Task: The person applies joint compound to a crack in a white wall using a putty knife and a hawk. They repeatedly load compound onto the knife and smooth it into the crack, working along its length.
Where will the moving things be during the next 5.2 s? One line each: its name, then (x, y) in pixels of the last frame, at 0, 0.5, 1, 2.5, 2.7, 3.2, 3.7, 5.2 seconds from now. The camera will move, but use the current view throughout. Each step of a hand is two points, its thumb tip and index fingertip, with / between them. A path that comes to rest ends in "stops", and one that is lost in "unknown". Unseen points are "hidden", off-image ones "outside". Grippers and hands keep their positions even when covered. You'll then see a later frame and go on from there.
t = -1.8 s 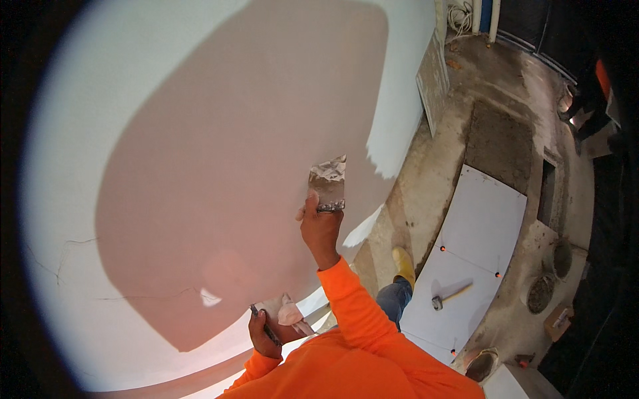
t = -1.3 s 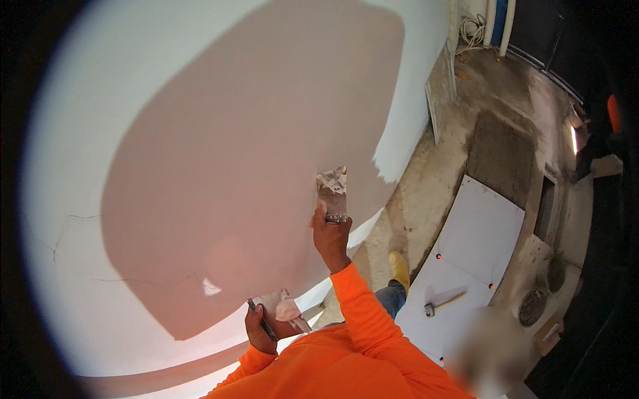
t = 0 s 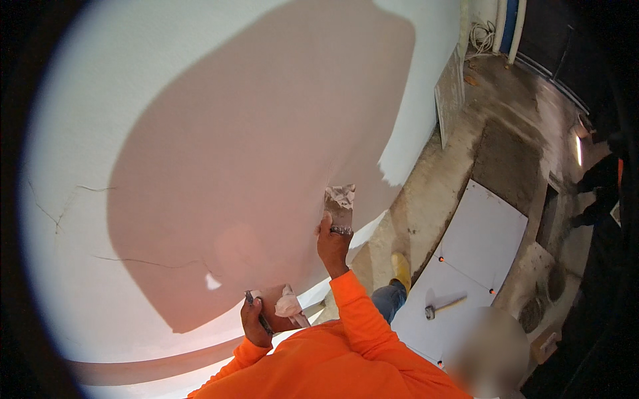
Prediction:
putty knife smeared with compound: (339, 208) (339, 207) (339, 211) (319, 196) (357, 205) (352, 211) (364, 213) (310, 173)
metal hawk with lump of compound: (277, 309) (276, 302) (280, 301) (278, 300) (291, 297) (279, 304) (296, 302) (352, 304)
left hand: (257, 299)/(260, 303) (256, 292)/(263, 287) (258, 289)/(263, 295) (258, 290)/(266, 282) (270, 287)/(281, 277) (250, 301)/(257, 297) (275, 299)/(279, 294) (352, 320)/(347, 315)
right hand: (323, 217)/(322, 221) (322, 214)/(321, 219) (321, 225)/(325, 224) (330, 214)/(324, 189) (350, 215)/(351, 211) (345, 219)/(345, 219) (363, 217)/(367, 204) (314, 170)/(303, 171)

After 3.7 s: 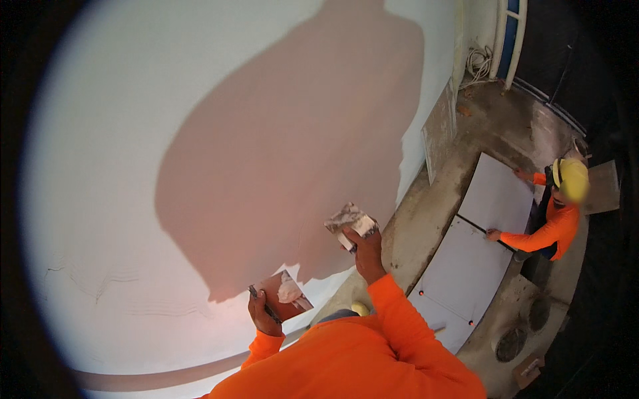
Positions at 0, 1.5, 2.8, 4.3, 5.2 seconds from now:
putty knife smeared with compound: (350, 225) (313, 182) (278, 186) (287, 175) (289, 172)
metal hawk with lump of compound: (281, 296) (328, 313) (333, 310) (330, 304) (326, 302)
left hand: (261, 291)/(266, 288) (326, 327)/(322, 324) (339, 326)/(333, 322) (336, 320)/(330, 316) (334, 318)/(328, 314)
right hand: (349, 228)/(353, 218) (317, 180)/(308, 179) (284, 185)/(264, 190) (294, 174)/(275, 177) (298, 174)/(280, 174)

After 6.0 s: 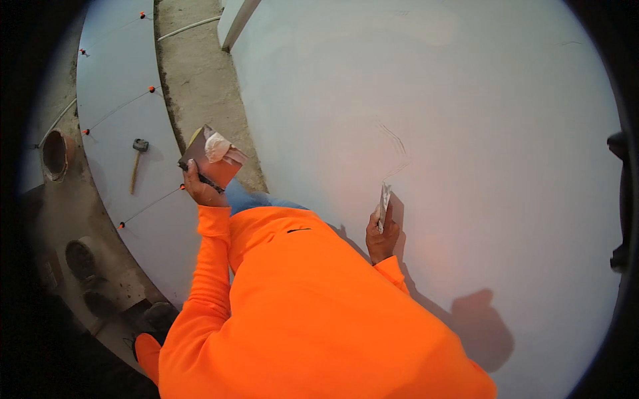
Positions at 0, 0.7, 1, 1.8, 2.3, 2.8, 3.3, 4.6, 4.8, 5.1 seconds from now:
putty knife smeared with compound: (383, 206) (413, 196) (406, 202) (365, 240) (277, 285) (254, 288) (258, 282) (263, 301) stops
metal hawk with lump of compound: (213, 159) (214, 157) (215, 157) (226, 150) (182, 216) (242, 361) (316, 398) outside outside outside
left hand: (187, 164)/(195, 155) (189, 161)/(198, 152) (189, 160)/(199, 150) (198, 139)/(207, 128) (101, 218)/(179, 159) outside outside outside outside outside
right hand: (377, 213)/(386, 196) (403, 200)/(413, 185) (399, 207)/(413, 188) (360, 242)/(363, 236) (268, 283)/(267, 274) (257, 290)/(255, 277) (262, 287)/(265, 272) (271, 307)/(271, 293) stops

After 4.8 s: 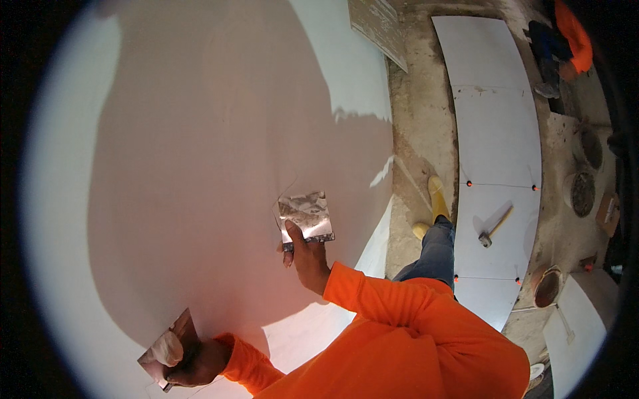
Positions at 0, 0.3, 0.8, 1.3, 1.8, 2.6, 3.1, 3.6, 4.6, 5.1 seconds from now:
putty knife smeared with compound: (305, 219) (304, 222) (309, 212) (302, 212) (296, 217) (300, 138) (300, 140) (302, 141) (310, 159) (313, 164)
metal hawk with lump of compound: (170, 349) (167, 347) (167, 343) (164, 342) (163, 340) (164, 347) (158, 342) (141, 324) stops
left hand: (172, 372)/(160, 342) (168, 375)/(160, 338) (166, 370)/(155, 337) (163, 366)/(150, 341) (162, 363)/(154, 337) (162, 367)/(148, 346) (153, 360)/(144, 341) (150, 343)/(150, 328) (130, 355)/(123, 325) (132, 354)/(121, 323)
right hand: (289, 223)/(288, 227) (285, 227)/(285, 231) (304, 219)/(301, 222) (303, 224)/(299, 216) (303, 232)/(299, 223) (291, 150)/(292, 142) (292, 150)/(290, 147) (293, 154)/(291, 148) (304, 169)/(301, 162) (305, 175)/(302, 169)

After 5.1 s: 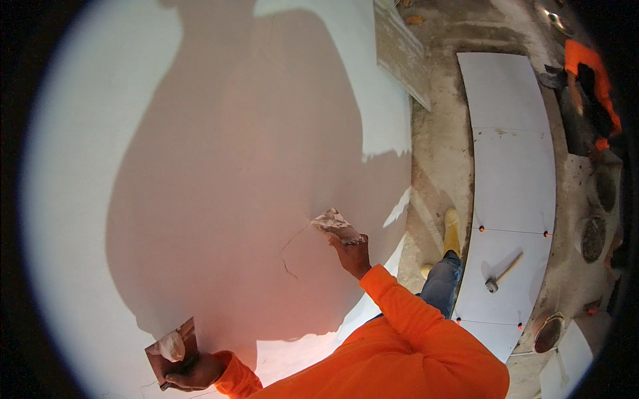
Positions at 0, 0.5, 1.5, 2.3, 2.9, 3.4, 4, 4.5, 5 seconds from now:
putty knife smeared with compound: (337, 226) (331, 178) (332, 188) (335, 218) (328, 222) (331, 228) (329, 224) (331, 223) (325, 191)
left hand: (167, 374)/(155, 347) (175, 383)/(163, 351) (160, 353)/(165, 339) (165, 368)/(152, 354) (166, 369)/(165, 343) (166, 370)/(165, 350) (166, 368)/(167, 353) (168, 368)/(171, 354) (171, 369)/(173, 356)
right hand: (329, 236)/(327, 229) (321, 190)/(319, 181) (325, 198)/(321, 195) (329, 228)/(325, 226) (321, 231)/(322, 225) (323, 237)/(325, 233) (321, 233)/(324, 228) (325, 234)/(327, 232) (312, 204)/(314, 199)

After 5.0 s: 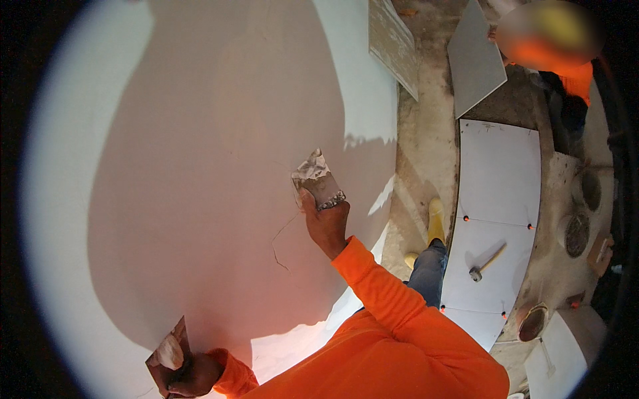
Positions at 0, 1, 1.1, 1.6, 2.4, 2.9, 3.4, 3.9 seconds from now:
putty knife smeared with compound: (318, 181) (315, 184) (315, 184) (318, 194) (324, 177) (314, 157) (307, 159) (311, 162)
metal hawk with lump of compound: (170, 356) (169, 358) (168, 356) (153, 353) (160, 355) (167, 355) (169, 366) (171, 371)
left hand: (168, 376)/(168, 361) (162, 376)/(163, 361) (161, 377)/(161, 360) (150, 367)/(151, 352) (161, 380)/(146, 371) (168, 379)/(153, 374) (166, 389)/(153, 371) (166, 397)/(163, 364)
right hand: (305, 194)/(307, 189) (302, 197)/(304, 204) (302, 197)/(303, 205) (308, 205)/(310, 203) (317, 196)/(313, 191) (306, 175)/(304, 165) (302, 168)/(300, 159) (305, 167)/(301, 161)

